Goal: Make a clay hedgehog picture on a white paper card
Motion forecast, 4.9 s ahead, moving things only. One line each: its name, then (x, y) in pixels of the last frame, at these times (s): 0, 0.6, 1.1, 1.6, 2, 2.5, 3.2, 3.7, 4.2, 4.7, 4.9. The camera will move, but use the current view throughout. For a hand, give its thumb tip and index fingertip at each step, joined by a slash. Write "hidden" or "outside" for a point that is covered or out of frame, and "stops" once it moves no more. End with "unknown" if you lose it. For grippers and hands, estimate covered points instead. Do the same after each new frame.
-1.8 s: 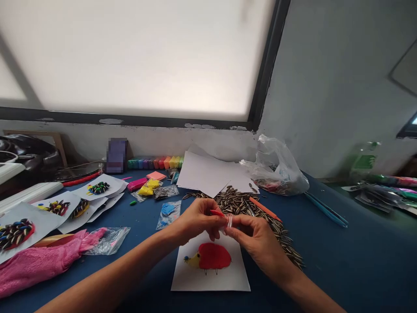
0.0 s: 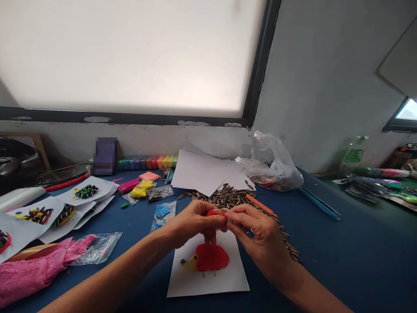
small clear plastic bag of red clay: (217, 214) (217, 214) (219, 214) (200, 197) (194, 200) hidden hidden hidden hidden hidden hidden
white paper card with red clay hedgehog: (208, 263) (208, 263) (208, 263) (208, 263) (208, 263) (208, 263) (213, 250) stops
small lump of red clay: hidden hidden hidden (230, 212) (231, 223) (225, 224) (220, 228) (222, 237) (225, 242) (223, 244) (222, 246)
left hand: (232, 219)/(225, 229) (235, 218)/(226, 231) (234, 212)/(225, 221) (206, 193)/(204, 192) (195, 196)/(196, 192) (201, 226)/(200, 222) (203, 224)/(204, 226) (202, 221)/(205, 221) (202, 232)/(205, 230) (197, 230)/(205, 231) (196, 230)/(204, 231)
right hand: (229, 221)/(218, 221) (232, 220)/(223, 226) (231, 218)/(226, 222) (231, 208)/(231, 211) (230, 215)/(232, 220) (221, 219)/(225, 224) (219, 226)/(220, 226) (219, 235)/(222, 240) (222, 240)/(224, 244) (221, 242)/(223, 249) (218, 244)/(221, 251)

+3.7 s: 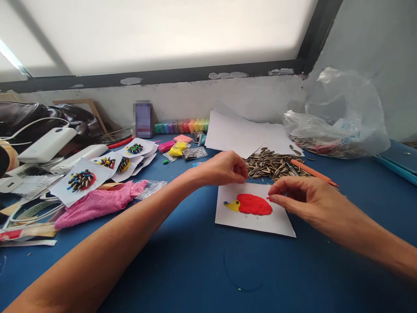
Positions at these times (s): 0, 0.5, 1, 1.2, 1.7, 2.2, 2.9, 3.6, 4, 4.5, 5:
small lump of red clay: (269, 198) (272, 204) (270, 205) (268, 207) (263, 206) (266, 208) hidden hidden hidden hidden hidden
left hand: (242, 182)/(245, 183) (242, 192)/(244, 191) (236, 189)/(245, 192) stops
right hand: (267, 195)/(268, 202) (269, 200)/(269, 205) (268, 202)/(268, 210) (264, 204)/(265, 211) (263, 205)/(262, 211) (285, 206)/(266, 203) (292, 214)/(269, 206) (297, 221)/(268, 208) (294, 220)/(267, 209) (293, 222)/(262, 209) (279, 220)/(257, 202)

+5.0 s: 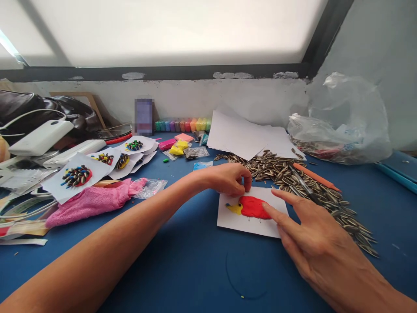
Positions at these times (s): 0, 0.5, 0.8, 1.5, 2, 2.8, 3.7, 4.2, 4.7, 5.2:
left hand: (238, 194)/(246, 194) (239, 193)/(246, 194) (240, 193)/(246, 194) (240, 193)/(246, 194) (246, 212)/(247, 193) (248, 223)/(249, 194) (248, 224)/(250, 193) (245, 222)/(251, 193) (236, 217)/(248, 195) (235, 216)/(249, 195)
right hand: (283, 225)/(260, 205) (283, 221)/(268, 202) (289, 217)/(273, 200) (307, 229)/(271, 208) (308, 223)/(276, 207) (307, 227)/(272, 208) (306, 225)/(269, 206) (307, 222)/(265, 209) (284, 221)/(258, 204) (257, 215)/(245, 200)

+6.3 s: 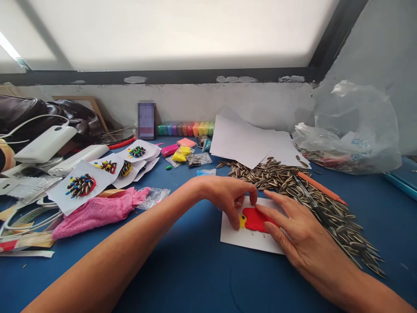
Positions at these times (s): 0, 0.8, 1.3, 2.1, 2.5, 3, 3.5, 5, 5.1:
left hand: (238, 231)/(254, 208) (240, 232)/(254, 206) (239, 231)/(254, 206) (239, 230)/(252, 207) (239, 230)/(252, 207) (241, 229)/(254, 207) (239, 207)/(252, 205) (240, 218)/(253, 207) (240, 219)/(254, 208)
right hand: (267, 221)/(255, 207) (270, 222)/(258, 210) (269, 235)/(251, 219) (262, 241)/(247, 223) (261, 243)/(246, 224) (266, 234)/(254, 213) (272, 238)/(254, 221) (285, 239)/(265, 227) (284, 239)/(264, 230)

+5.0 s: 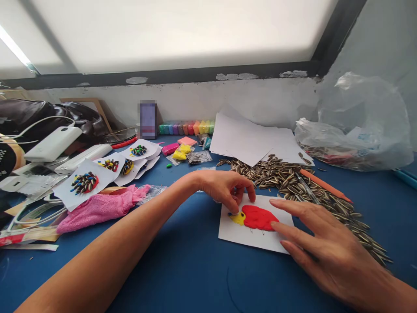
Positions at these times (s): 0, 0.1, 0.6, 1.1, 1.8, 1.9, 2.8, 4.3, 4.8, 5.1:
small clear plastic bag of red clay: hidden hidden hidden hidden (281, 194) (284, 194) (283, 203) (281, 208) stops
left hand: (239, 215)/(253, 205) (238, 216)/(253, 205) (239, 215)/(253, 205) (264, 179)/(262, 186) (283, 203)/(287, 191) (279, 200)/(282, 197) (282, 205)/(284, 213) (283, 206)/(288, 203) (278, 207)/(286, 196) (287, 206)/(290, 198)
right hand: (284, 236)/(264, 224) (283, 237)/(263, 227) (274, 246)/(253, 225) (293, 217)/(284, 218) (297, 202)/(298, 210) (297, 204)/(303, 208) (294, 212)/(283, 198) (291, 214)/(284, 210) (295, 212)/(288, 215) (290, 218)/(284, 214)

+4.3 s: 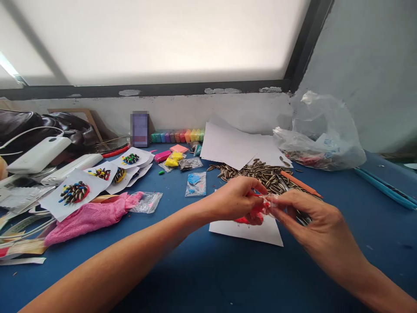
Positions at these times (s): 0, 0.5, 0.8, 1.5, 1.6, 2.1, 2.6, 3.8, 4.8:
small clear plastic bag of red clay: (262, 204) (263, 202) (264, 204) (263, 205) (263, 202) (224, 183) (207, 198) (209, 215) (210, 216)
tiny pinch of red clay: hidden hidden hidden hidden hidden (271, 201) (261, 212) (253, 218) hidden
left hand: (264, 202)/(269, 200) (259, 204)/(266, 193) (267, 202)/(269, 195) (255, 209)/(272, 195) (250, 207)/(270, 193) (237, 175)/(228, 181) (228, 201)/(232, 196) (231, 225)/(242, 200) (231, 226)/(241, 201)
right hand: (268, 207)/(264, 206) (272, 206)/(268, 209) (268, 211)/(264, 209) (272, 207)/(269, 207) (275, 205)/(274, 205) (270, 202)/(277, 211) (261, 211)/(261, 217) (263, 225)/(250, 221) (280, 225)/(252, 217)

